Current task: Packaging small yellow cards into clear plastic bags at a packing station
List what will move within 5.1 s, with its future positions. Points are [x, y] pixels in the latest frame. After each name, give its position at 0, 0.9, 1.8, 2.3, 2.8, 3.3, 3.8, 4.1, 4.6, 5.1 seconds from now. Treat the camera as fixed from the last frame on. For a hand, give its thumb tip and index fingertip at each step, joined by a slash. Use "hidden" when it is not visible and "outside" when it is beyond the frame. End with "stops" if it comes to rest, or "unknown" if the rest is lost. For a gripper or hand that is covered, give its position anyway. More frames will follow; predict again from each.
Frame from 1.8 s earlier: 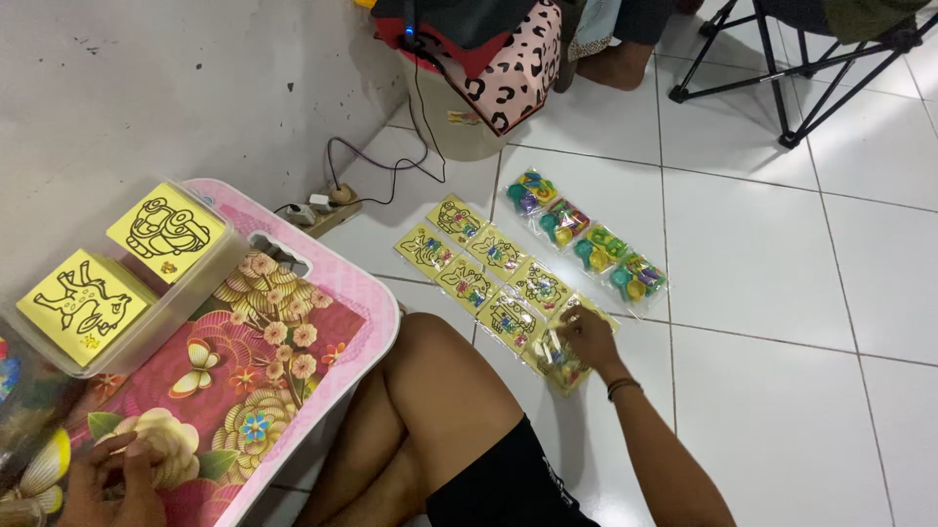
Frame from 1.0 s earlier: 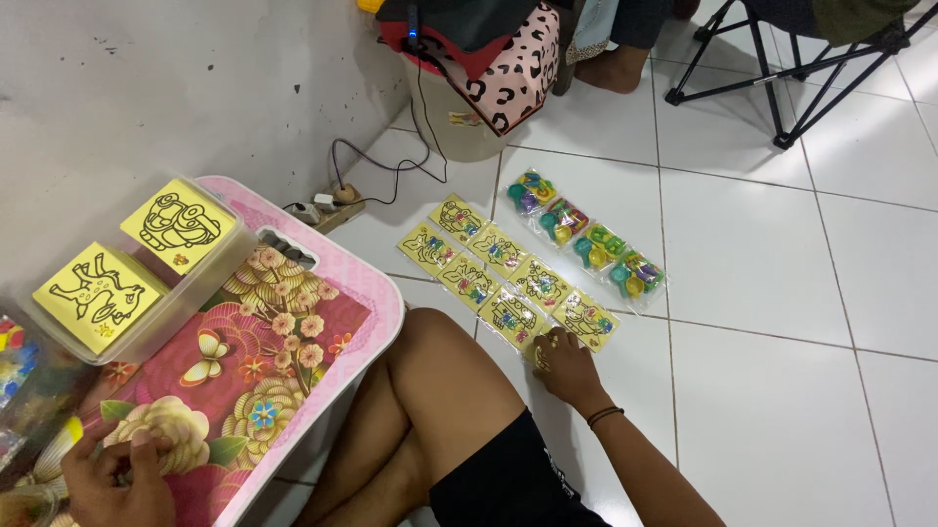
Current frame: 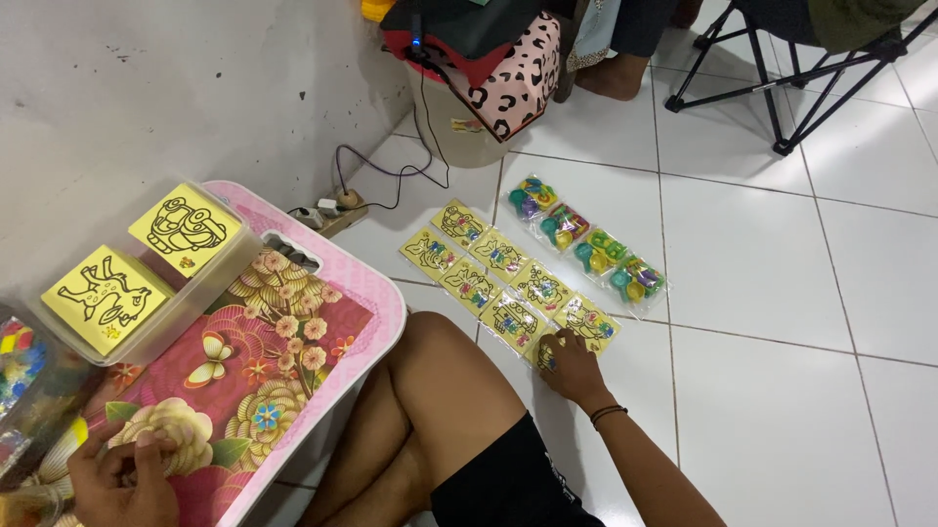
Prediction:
left hand: [143, 431]/[118, 427] [145, 438]/[123, 428] [145, 436]/[128, 434] [149, 439]/[126, 430] [111, 447]/[96, 424] [94, 475]/[84, 458] outside outside outside outside
right hand: [543, 373]/[544, 343] [568, 337]/[573, 309] [569, 338]/[578, 308] [553, 307]/[565, 287] [227, 377]/[217, 359] [165, 396]/[196, 381] [194, 397]/[215, 388] [192, 399]/[218, 390] [189, 400]/[217, 390] [169, 404]/[192, 401]

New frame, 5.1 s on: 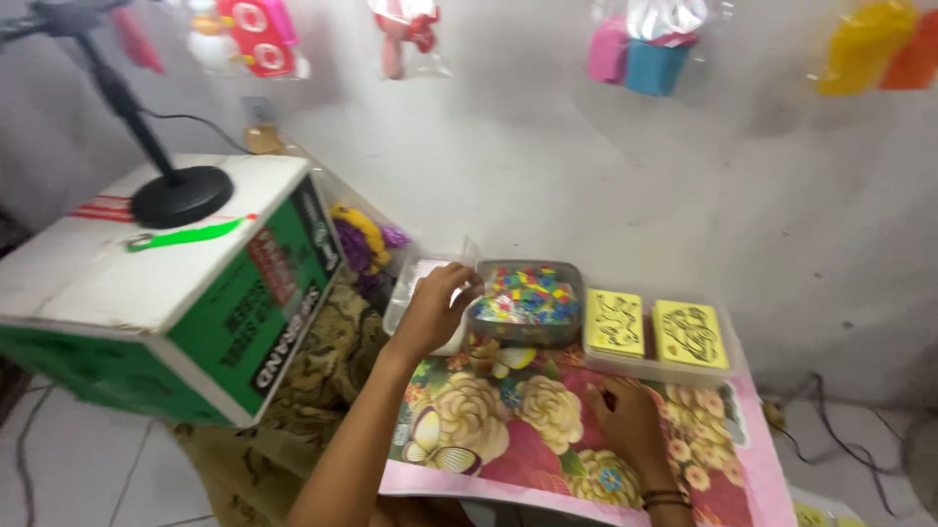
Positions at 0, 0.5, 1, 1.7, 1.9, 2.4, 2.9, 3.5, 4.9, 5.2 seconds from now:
clear plastic bag: [466, 278] [581, 404] [579, 405] [582, 389] stops
left hand: [482, 287]/[479, 294] [564, 423]/[573, 428] [552, 419]/[550, 412] [542, 383]/[538, 359] [557, 382]/[555, 361] [546, 367]/[547, 382] [543, 367]/[539, 390] [543, 365]/[533, 391] [547, 377]/[539, 367] [546, 377]/[549, 359]
right hand: [588, 388]/[592, 400] [616, 383]/[606, 402] [618, 387]/[621, 392] [631, 380]/[634, 382] [630, 379]/[633, 383] [636, 378]/[633, 388] [633, 379]/[627, 387] [640, 384]/[630, 391] [637, 379]/[607, 378] [636, 379]/[604, 380]

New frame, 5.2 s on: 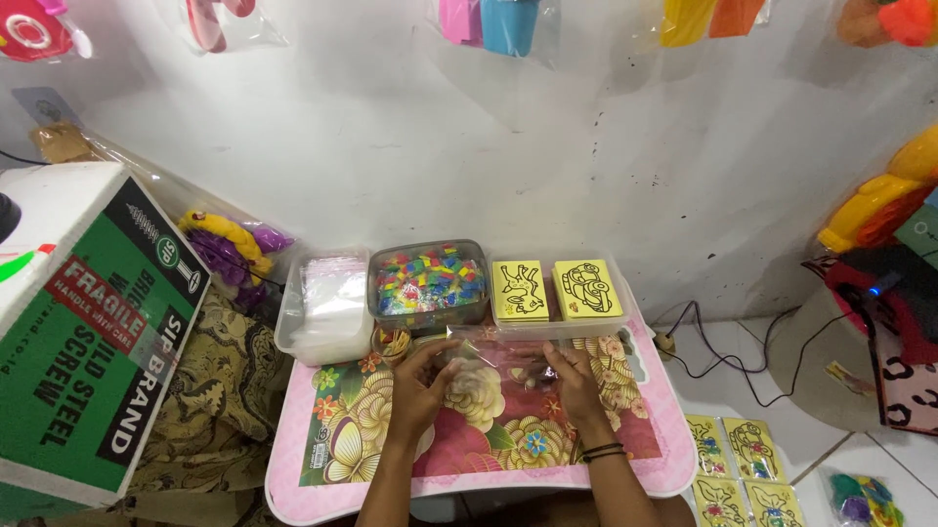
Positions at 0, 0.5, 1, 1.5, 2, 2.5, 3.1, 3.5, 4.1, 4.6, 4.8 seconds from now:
yellow card with car drawing: [588, 288] [588, 288] [588, 288] [588, 288] [588, 288] [588, 288] [609, 280] [612, 281] [578, 327] [555, 360] [570, 348]
clear plastic bag: [495, 366] [497, 368] [497, 369] [498, 358] [508, 359] [499, 348] [501, 339] [502, 340] [491, 353] stops
left hand: [459, 362]/[460, 342] [439, 361]/[462, 352] [466, 366]/[469, 370] [458, 356]/[458, 373] [452, 354]/[455, 366] [451, 352]/[455, 361] [455, 352]/[459, 359] [455, 353]/[459, 360] [449, 356]/[451, 361] stops
right hand: [544, 345]/[515, 352] [549, 349]/[522, 351] [537, 356]/[516, 362] [558, 346]/[538, 344] [576, 340]/[563, 339] [568, 294]/[581, 298] [574, 301]/[563, 303] [576, 296]/[565, 298] [602, 330]/[587, 324] [563, 358]/[577, 327] [580, 344]/[592, 325]

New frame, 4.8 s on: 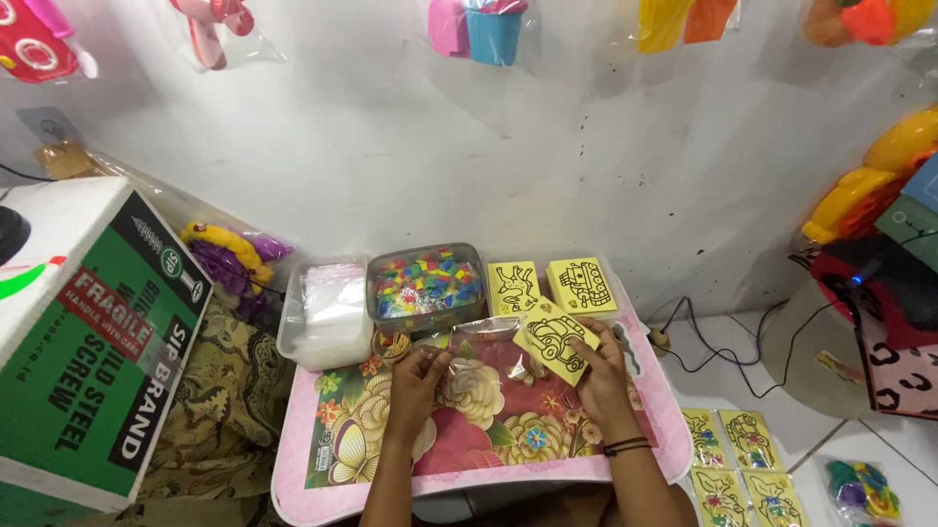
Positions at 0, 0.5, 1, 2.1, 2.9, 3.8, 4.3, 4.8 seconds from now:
yellow card with car drawing: [557, 341] [560, 343] [557, 346] [547, 357] [532, 361] [500, 360] [491, 358] [483, 363]
clear plastic bag: [484, 353] [488, 351] [488, 352] [503, 355] [505, 362] stops
left hand: [447, 354]/[451, 367] [448, 354]/[449, 366] [449, 354]/[443, 374] [453, 356]/[455, 366] [464, 364]/[468, 365] [469, 369]/[469, 368] [476, 375]/[464, 382] [468, 376]/[451, 390]
right hand: [571, 340]/[582, 321] [574, 341]/[582, 322] [573, 339]/[581, 322] [562, 344]/[569, 323] [543, 354]/[557, 319] [543, 359]/[551, 324] [552, 354]/[553, 324] [542, 364]/[538, 330]

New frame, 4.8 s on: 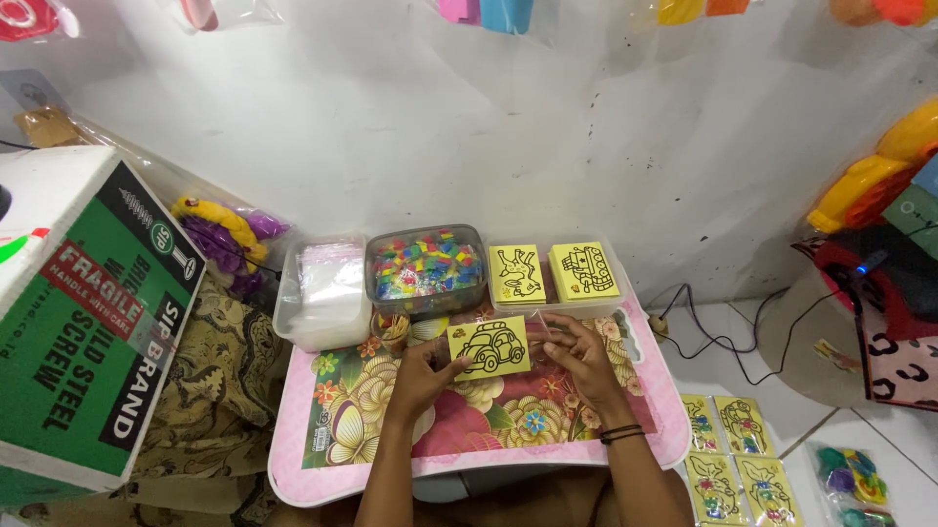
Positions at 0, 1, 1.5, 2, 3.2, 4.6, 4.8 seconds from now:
left hand: [469, 360]/[452, 374] [475, 362]/[469, 361] [475, 357]/[464, 361] [475, 359]/[468, 361] [480, 357]/[484, 360] stops
right hand: [544, 349]/[541, 314] [536, 363]/[528, 323] [547, 350]/[549, 309] [535, 355]/[529, 348] [534, 350]/[535, 349] [530, 354]/[529, 353] [529, 357]/[526, 358]

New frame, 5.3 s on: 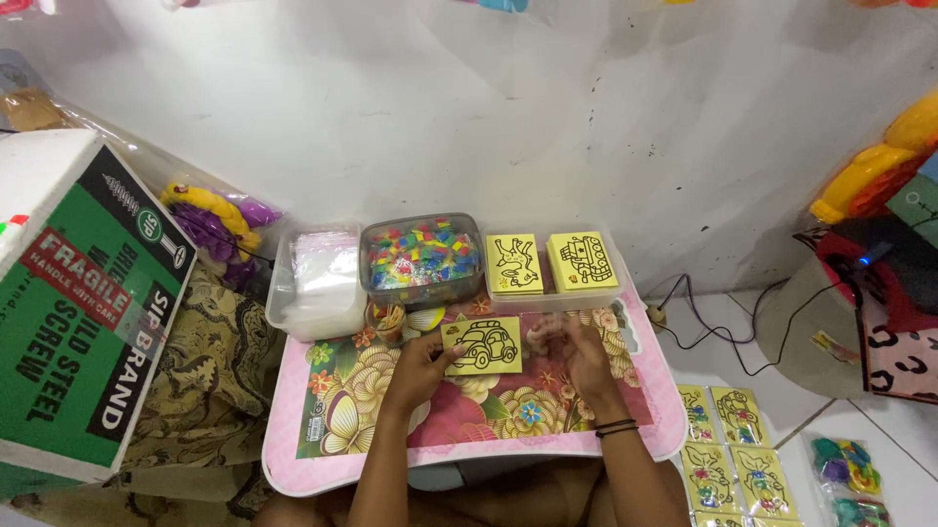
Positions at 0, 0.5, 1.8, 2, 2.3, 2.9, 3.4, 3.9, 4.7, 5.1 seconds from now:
clear plastic bag: [504, 346] [503, 342] [486, 333] [484, 333] [479, 332] [489, 332] [502, 334] [504, 338] [499, 348] [489, 347]
small packet of colourful pieces: hidden hidden hidden hidden [443, 240] [459, 243] [570, 321] [534, 335] [496, 345] [483, 342]
left hand: [466, 345]/[472, 347] [464, 342]/[472, 341] [452, 334]/[460, 330] [453, 334]/[461, 328] [452, 329]/[461, 329] [454, 332]/[462, 328] [457, 335]/[464, 336] [461, 339]/[466, 341] [466, 346]/[466, 353] [473, 349]/[469, 357]
right hand: [575, 315]/[535, 335] [557, 321]/[550, 351] [532, 267]/[531, 258] [458, 266]/[453, 252] [462, 255]/[453, 246] [468, 242]/[452, 237] [589, 325]/[577, 311] [552, 329]/[551, 310] [511, 345]/[515, 345] [492, 342]/[507, 338]

